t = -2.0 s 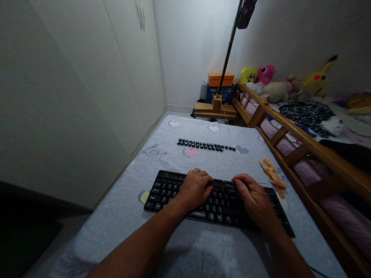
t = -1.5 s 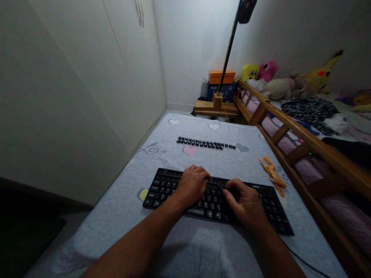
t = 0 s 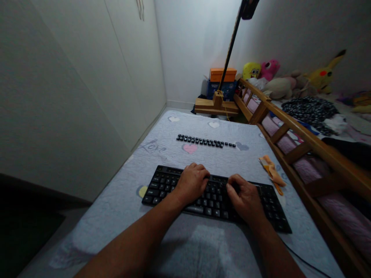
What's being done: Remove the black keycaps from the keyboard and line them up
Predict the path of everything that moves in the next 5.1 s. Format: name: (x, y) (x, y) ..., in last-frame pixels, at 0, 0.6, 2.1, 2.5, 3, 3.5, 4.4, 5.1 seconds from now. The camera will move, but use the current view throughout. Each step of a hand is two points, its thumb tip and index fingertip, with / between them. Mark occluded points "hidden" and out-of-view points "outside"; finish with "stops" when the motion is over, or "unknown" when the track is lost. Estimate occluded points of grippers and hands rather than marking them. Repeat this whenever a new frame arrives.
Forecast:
black-handled wire keycap puller: (236, 188) (237, 186) (234, 188) (235, 185) (234, 182) (236, 180) (235, 184) (229, 185)
left hand: (207, 179)/(209, 179) (207, 180)/(210, 180) (207, 180)/(210, 179) (207, 179)/(210, 179) (207, 179)/(210, 179) (209, 181)/(211, 179) (216, 188)/(216, 183) (217, 187)/(217, 181)
right hand: (229, 185)/(229, 189) (230, 184)/(231, 187) (225, 189)/(223, 187) (225, 186)/(223, 187) (225, 184)/(223, 184) (226, 182)/(224, 182) (224, 184)/(223, 187) (223, 187)/(217, 180)

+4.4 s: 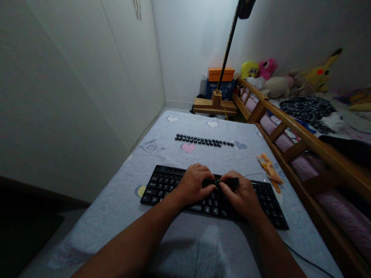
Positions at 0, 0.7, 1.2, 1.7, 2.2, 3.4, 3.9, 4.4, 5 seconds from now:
black-handled wire keycap puller: (233, 182) (227, 184) (241, 161) (230, 144) (228, 144) (227, 144) (227, 144) (245, 145) (247, 184)
small black keycap: hidden (214, 180) (228, 158) (224, 144) stops
right hand: (222, 183)/(221, 186) (221, 185)/(215, 178) (230, 161)/(228, 159) (227, 147)/(225, 144) (225, 147)/(223, 144) (226, 147)/(222, 145) (225, 147)/(222, 145) (243, 140)/(235, 142) (237, 180)/(238, 183)

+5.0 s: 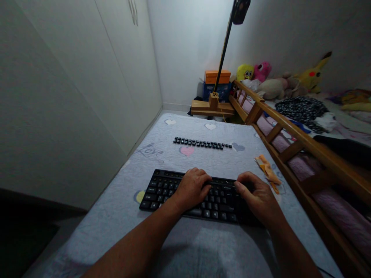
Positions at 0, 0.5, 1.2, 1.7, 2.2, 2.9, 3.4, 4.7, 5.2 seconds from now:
black-handled wire keycap puller: (246, 186) (239, 190) (238, 191) (241, 191) (242, 191) (241, 190) (241, 190) (241, 184) (241, 183)
right hand: (236, 183)/(237, 185) (230, 187)/(231, 191) (231, 188)/(232, 194) (233, 188)/(233, 193) (235, 188)/(235, 194) (234, 187)/(235, 193) (234, 192)/(233, 191) (232, 186)/(232, 187) (232, 185)/(231, 186)

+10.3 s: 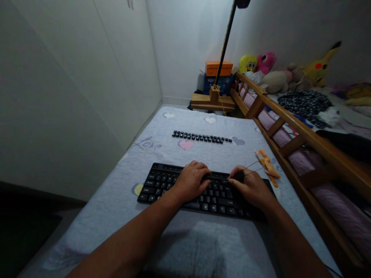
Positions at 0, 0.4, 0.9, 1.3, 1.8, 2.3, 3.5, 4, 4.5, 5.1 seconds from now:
black-handled wire keycap puller: (239, 175) (237, 171) (241, 173) (235, 177) (239, 177) (237, 178) (232, 178) (233, 178) (237, 175) (236, 143)
wide black keycap: hidden hidden hidden (220, 180) (223, 177) (223, 177) (216, 175) (216, 177) (218, 175) (229, 142)
left hand: (209, 182)/(212, 175) (209, 182)/(212, 175) (210, 183)/(213, 175) (215, 185)/(215, 177) (215, 184)/(216, 177) (217, 185)/(217, 180) (212, 175)/(211, 181) (211, 175)/(213, 180) (213, 179)/(217, 176) (208, 176)/(215, 171)
right hand: (230, 178)/(230, 179) (229, 177)/(229, 177) (230, 176)/(229, 177) (224, 180)/(224, 180) (230, 177)/(229, 179) (232, 173)/(225, 177) (219, 176)/(218, 183) (219, 176)/(218, 186) (223, 175)/(219, 179) (231, 144)/(229, 144)

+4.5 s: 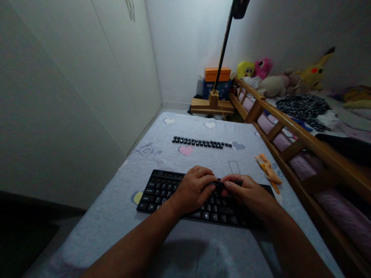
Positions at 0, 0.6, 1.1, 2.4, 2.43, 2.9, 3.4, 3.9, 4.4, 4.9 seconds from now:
black-handled wire keycap puller: (238, 182) (236, 148) (232, 146) (230, 146) (230, 146) (238, 144) (278, 173) (240, 186) (227, 189) (196, 179)
wide black keycap: (219, 184) (229, 148) stops
left hand: (214, 187)/(218, 183) (209, 183)/(216, 177) (209, 185)/(215, 178) (209, 186)/(215, 179) (209, 186)/(215, 179) (210, 186)/(215, 180) (209, 186)/(213, 182) (204, 179)/(210, 177) (170, 162)/(174, 160) (160, 166)/(162, 165)
right hand: (224, 182)/(220, 186) (231, 149)/(229, 148) (229, 149)/(228, 148) (228, 149)/(227, 147) (228, 149)/(227, 147) (234, 145)/(232, 146) (272, 163)/(264, 165) (231, 184)/(229, 182) (218, 189)/(213, 187) (190, 179)/(188, 175)

